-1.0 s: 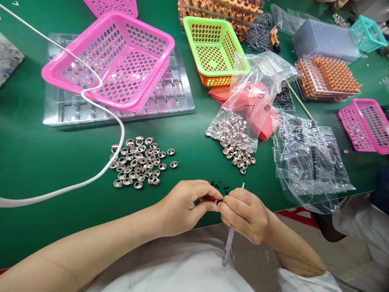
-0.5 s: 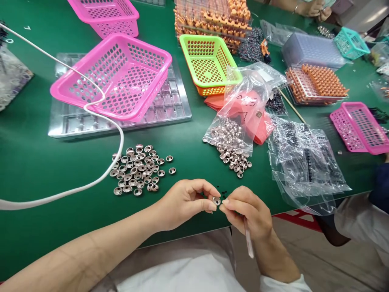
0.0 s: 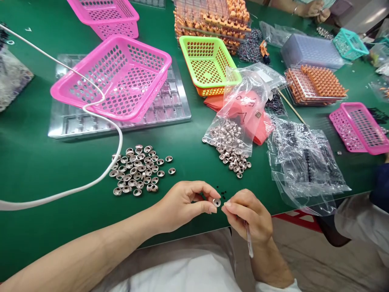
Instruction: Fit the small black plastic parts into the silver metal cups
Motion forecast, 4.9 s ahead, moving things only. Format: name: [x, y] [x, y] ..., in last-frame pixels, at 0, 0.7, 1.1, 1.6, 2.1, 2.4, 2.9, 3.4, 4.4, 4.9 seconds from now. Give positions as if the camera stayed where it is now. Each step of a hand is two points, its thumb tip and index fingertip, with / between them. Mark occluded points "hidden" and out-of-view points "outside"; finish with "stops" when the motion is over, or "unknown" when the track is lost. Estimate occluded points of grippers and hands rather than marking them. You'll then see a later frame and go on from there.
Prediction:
metal tweezers: [247, 230] [252, 223] [233, 233] [232, 226] [231, 231] [228, 228] [265, 222] [269, 221] [260, 202] [259, 204]
silver metal cup: [217, 202] [208, 186] [215, 202] [214, 204] [215, 207] [214, 204] [166, 175] stops
left hand: [218, 209]/[218, 203] [207, 188]/[208, 186] [213, 204]/[220, 202] [214, 206]/[219, 206] [213, 207]/[219, 210] [213, 206]/[218, 207] [165, 175]/[169, 174] [237, 183]/[236, 179] [209, 184]/[214, 180] [209, 181]/[212, 175]
right hand: [228, 209]/[225, 207] [234, 201]/[234, 199] [223, 209]/[216, 208] [222, 215]/[213, 210] [222, 219]/[211, 213] [217, 213]/[211, 210] [247, 198]/[252, 200] [256, 199]/[260, 206] [267, 202]/[247, 190] [244, 201]/[246, 197]

